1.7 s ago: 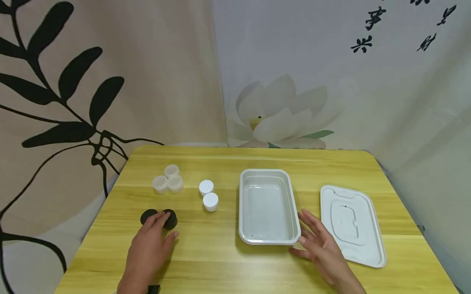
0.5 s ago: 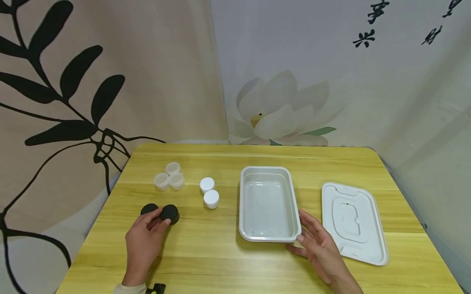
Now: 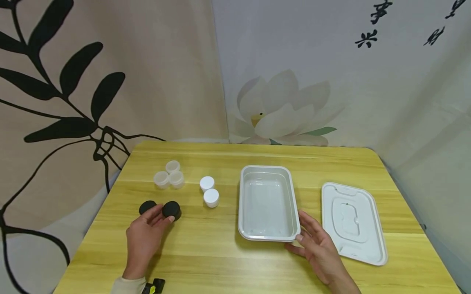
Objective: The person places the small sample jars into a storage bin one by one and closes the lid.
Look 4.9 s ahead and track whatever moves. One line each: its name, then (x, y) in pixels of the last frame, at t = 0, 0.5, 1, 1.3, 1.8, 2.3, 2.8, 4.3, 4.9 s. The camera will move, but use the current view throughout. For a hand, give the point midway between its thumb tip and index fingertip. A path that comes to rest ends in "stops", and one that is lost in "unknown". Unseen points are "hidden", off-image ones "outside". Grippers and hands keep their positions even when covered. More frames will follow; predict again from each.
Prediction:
small black jar: (172, 211) (173, 210) (174, 210) (178, 207) (202, 197) (223, 195) (244, 185) (279, 185) (283, 188)
left hand: (163, 210) (167, 210) (168, 208) (172, 206) (196, 197) (217, 196) (238, 185) (273, 185) (274, 188)

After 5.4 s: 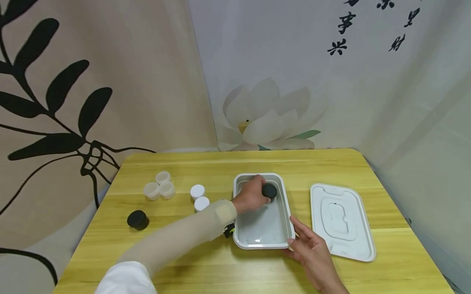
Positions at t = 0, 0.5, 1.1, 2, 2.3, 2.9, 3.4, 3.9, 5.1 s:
small black jar: (138, 220) (138, 220) (138, 220) (138, 220) (138, 220) (139, 219) (139, 218) (166, 204) (268, 196)
left hand: (263, 191) (266, 185) (240, 177) (115, 209) (123, 219) (133, 216) (134, 215) (161, 203) (264, 198)

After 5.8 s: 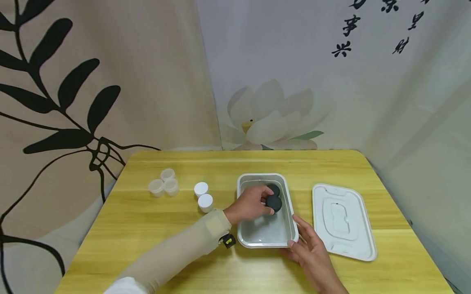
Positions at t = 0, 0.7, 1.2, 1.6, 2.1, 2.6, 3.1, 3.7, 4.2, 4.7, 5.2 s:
left hand: (270, 204) (271, 209) (270, 206) (269, 204) (269, 198) (255, 190) (221, 183) (191, 191) (200, 201) stops

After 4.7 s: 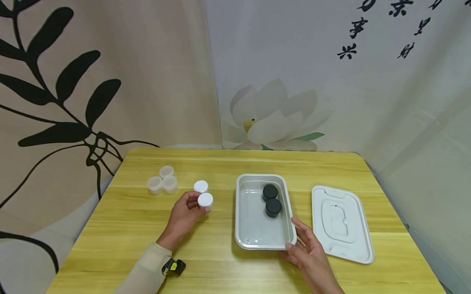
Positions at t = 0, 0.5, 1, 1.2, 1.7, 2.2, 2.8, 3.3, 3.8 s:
small white jar: (205, 202) (206, 201) (208, 195) (214, 194) (238, 191) (266, 205) (274, 218) (279, 222) (277, 223)
left hand: (201, 201) (201, 200) (204, 194) (208, 192) (232, 190) (260, 202) (270, 217) (273, 223) (271, 222)

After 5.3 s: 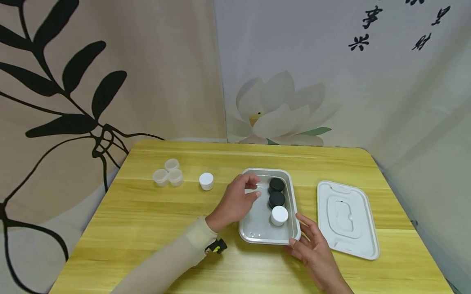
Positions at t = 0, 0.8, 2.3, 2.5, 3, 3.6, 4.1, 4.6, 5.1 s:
small white jar: (206, 180) (206, 180) (215, 177) (225, 177) (262, 194) (280, 220) (281, 226) (284, 229) (284, 231)
left hand: (255, 186) (197, 175) (210, 176) (219, 176) (256, 192) (275, 219) (276, 226) (278, 230) (277, 231)

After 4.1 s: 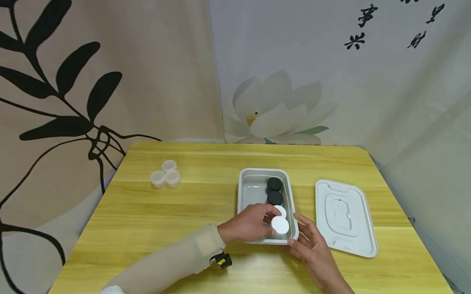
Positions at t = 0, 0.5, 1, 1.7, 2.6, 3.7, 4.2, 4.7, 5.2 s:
small translucent jar: (158, 179) (158, 179) (158, 179) (158, 179) (158, 179) (158, 178) (153, 176) (170, 169) (225, 171)
left hand: (274, 226) (276, 230) (276, 231) (272, 225) (211, 168) (152, 175) (146, 173) (165, 169) (219, 170)

